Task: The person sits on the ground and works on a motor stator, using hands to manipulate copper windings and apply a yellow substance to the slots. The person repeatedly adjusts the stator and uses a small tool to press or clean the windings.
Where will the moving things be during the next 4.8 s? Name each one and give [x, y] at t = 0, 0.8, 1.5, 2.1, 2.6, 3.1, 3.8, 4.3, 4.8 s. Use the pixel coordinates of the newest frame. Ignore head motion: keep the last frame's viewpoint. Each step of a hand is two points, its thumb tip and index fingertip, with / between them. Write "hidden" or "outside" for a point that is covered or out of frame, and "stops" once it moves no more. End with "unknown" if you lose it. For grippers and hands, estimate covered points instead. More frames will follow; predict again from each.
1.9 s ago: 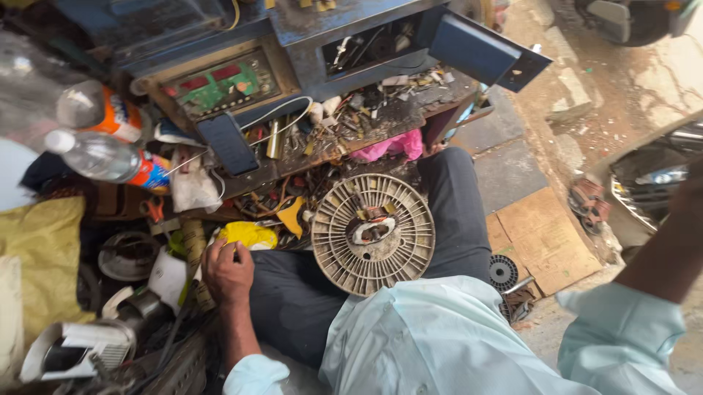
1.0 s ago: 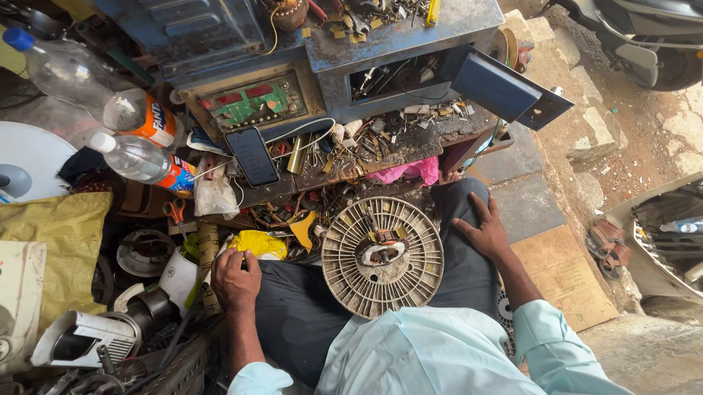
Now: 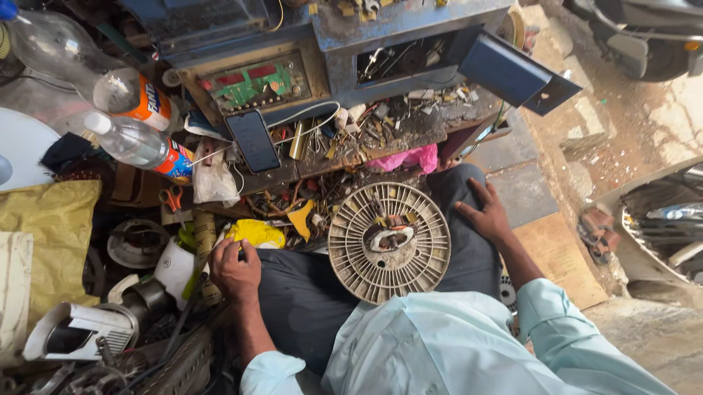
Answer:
round slotted plastic base with mounted motor stator: [389, 242] [389, 242] [389, 242] [389, 242] [389, 242] [389, 242] [385, 230] [386, 228] [390, 219]
yellow-handled screwdriver: [442, 2] [442, 2] hidden hidden [439, 97] [348, 258] [393, 262] [398, 258] [392, 268]
left hand: [243, 241]/[239, 243] [244, 242]/[239, 244] [243, 238]/[238, 240] [239, 241]/[237, 242] [277, 228]/[262, 218] [362, 265]/[345, 248] [404, 267]/[401, 264] [404, 255]/[400, 251] [397, 275]/[384, 270]
right hand: [457, 206]/[473, 179] [454, 205]/[468, 178] [454, 194]/[472, 167] [472, 54]/[480, 47] [474, 133]/[466, 113] [422, 245]/[421, 220] [402, 240]/[391, 218] [400, 240]/[389, 220] [412, 214]/[391, 202]

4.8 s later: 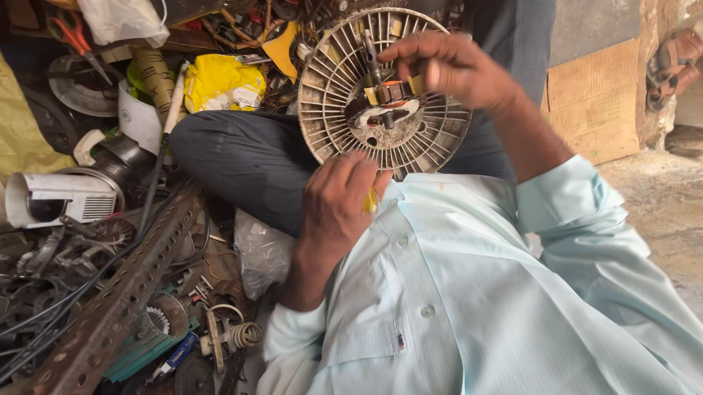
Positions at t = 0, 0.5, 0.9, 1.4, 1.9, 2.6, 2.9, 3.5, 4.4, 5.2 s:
yellow-handled screwdriver: [370, 197] [384, 161] stops
left hand: [390, 175]/[372, 169] [386, 74]/[380, 75] [383, 76]/[381, 67] [398, 76]/[381, 69] [384, 89]/[368, 96] [407, 68]/[390, 59] [409, 161]/[408, 149] [393, 123]/[381, 122] [401, 65]/[383, 59] [383, 86]/[380, 76]
right hand: [420, 84]/[391, 61] [406, 28]/[403, 20] [429, 177]/[430, 170] [447, 87]/[440, 75] [419, 32]/[423, 25] [450, 50]/[440, 33] [425, 90]/[431, 81] [440, 148]/[433, 144] unknown

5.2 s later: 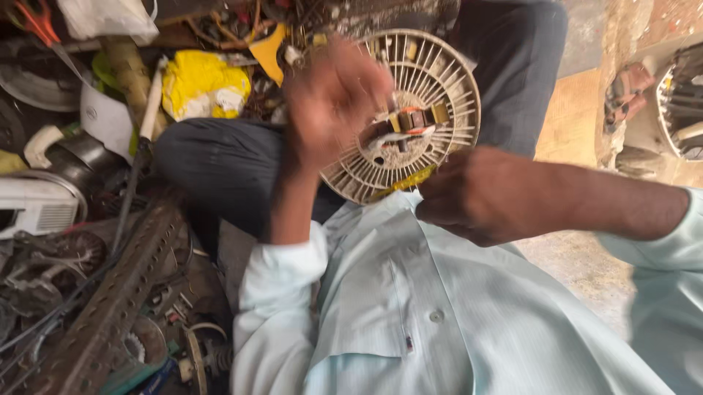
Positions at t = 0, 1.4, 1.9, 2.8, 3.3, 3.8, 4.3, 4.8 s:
round slotted plastic base with mounted motor stator: [398, 118] [398, 118] [398, 118] [395, 125] [392, 127] [392, 128] [382, 121] [401, 110]
left hand: [392, 106]/[390, 97] [409, 170]/[420, 157] [372, 150]/[363, 145] [411, 132]/[412, 119] [412, 123]/[398, 92] [410, 83]/[382, 88] [395, 87]/[386, 84] [377, 101]/[369, 97]
right hand: [456, 191]/[451, 185] [438, 217]/[433, 210] [402, 81]/[399, 71] [391, 87]/[385, 69] [394, 89]/[390, 70] [468, 49]/[478, 42] [445, 158]/[430, 153] [412, 61]/[412, 52]

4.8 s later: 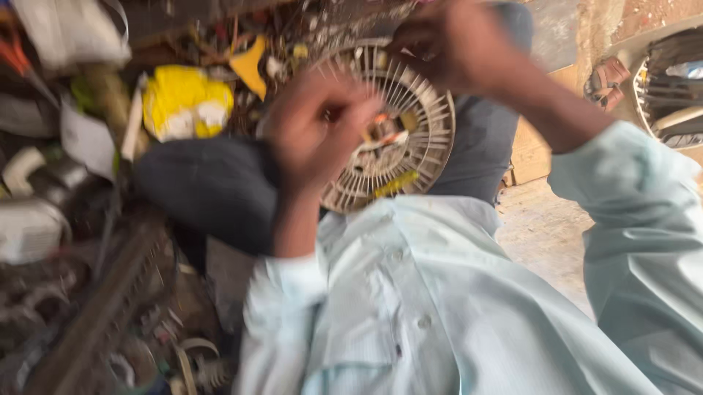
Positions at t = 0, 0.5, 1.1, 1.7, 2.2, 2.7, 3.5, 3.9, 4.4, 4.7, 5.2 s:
left hand: [363, 110]/[354, 107] [379, 152]/[364, 161] [387, 155]/[380, 146] [380, 154]/[374, 149] [399, 167]/[396, 158] [393, 139]/[389, 115] [385, 98]/[377, 89] [396, 142]/[384, 139] [401, 176]/[398, 172] [388, 97]/[373, 87] [388, 137]/[377, 136]
right hand: [398, 70]/[398, 61] [397, 91]/[392, 82] [395, 86]/[400, 79] [391, 80]/[389, 73] [413, 121]/[414, 117] [397, 115]/[392, 103] [431, 190]/[418, 179] [403, 72]/[399, 66] [415, 132]/[406, 123] [428, 90]/[410, 81] [389, 89]/[384, 78]

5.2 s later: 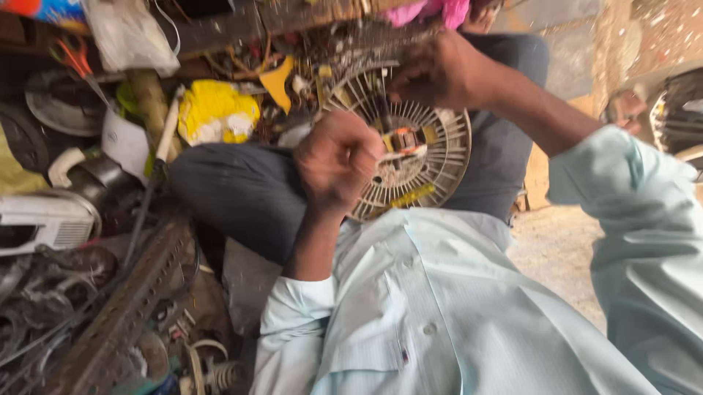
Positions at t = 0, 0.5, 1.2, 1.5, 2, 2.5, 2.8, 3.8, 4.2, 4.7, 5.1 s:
round slotted plastic base with mounted motor stator: [393, 140] [393, 140] [393, 140] [393, 140] [393, 140] [376, 156] [381, 159] [380, 198] [390, 195] [379, 169] [389, 159]
left hand: [396, 147]/[385, 146] [408, 169]/[406, 162] [385, 140]/[380, 132] [400, 178]/[388, 175] [404, 182]/[398, 178] [378, 166]/[359, 129] [379, 167]/[358, 128] [376, 174]/[371, 166] [392, 167]/[378, 152] [381, 92]/[349, 74] [392, 95]/[356, 67]
right hand: [396, 105]/[392, 95] [416, 139]/[406, 129] [433, 206]/[419, 196] [394, 104]/[396, 93] [400, 137]/[394, 134] [419, 111]/[417, 76] [418, 170]/[414, 132] [403, 155]/[397, 135] [420, 146]/[421, 123] [432, 164]/[422, 154] [429, 174]/[420, 158]

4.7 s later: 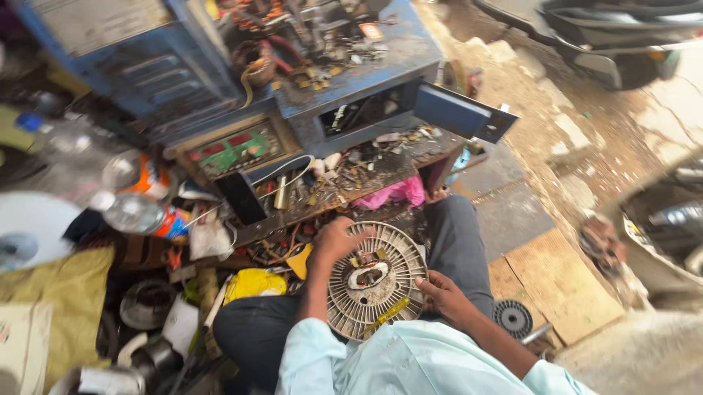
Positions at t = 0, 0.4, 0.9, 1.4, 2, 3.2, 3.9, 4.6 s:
round slotted plastic base with mounted motor stator: [371, 281] [383, 271] [387, 265] [378, 270] [378, 254] [431, 215] [450, 205] [401, 244]
left hand: [371, 230]/[351, 222] [382, 233]/[358, 219] [383, 231]/[359, 221] [378, 234]/[354, 218] [378, 212]/[359, 203] [437, 171]/[407, 166] [462, 164]/[435, 156] [406, 203]/[385, 199]
right hand: [420, 282]/[415, 277] [418, 290]/[411, 279] [417, 289]/[411, 292] [407, 285]/[398, 280] [412, 265]/[407, 257] [465, 226]/[457, 225] [486, 226]/[477, 221] [436, 263]/[429, 261]

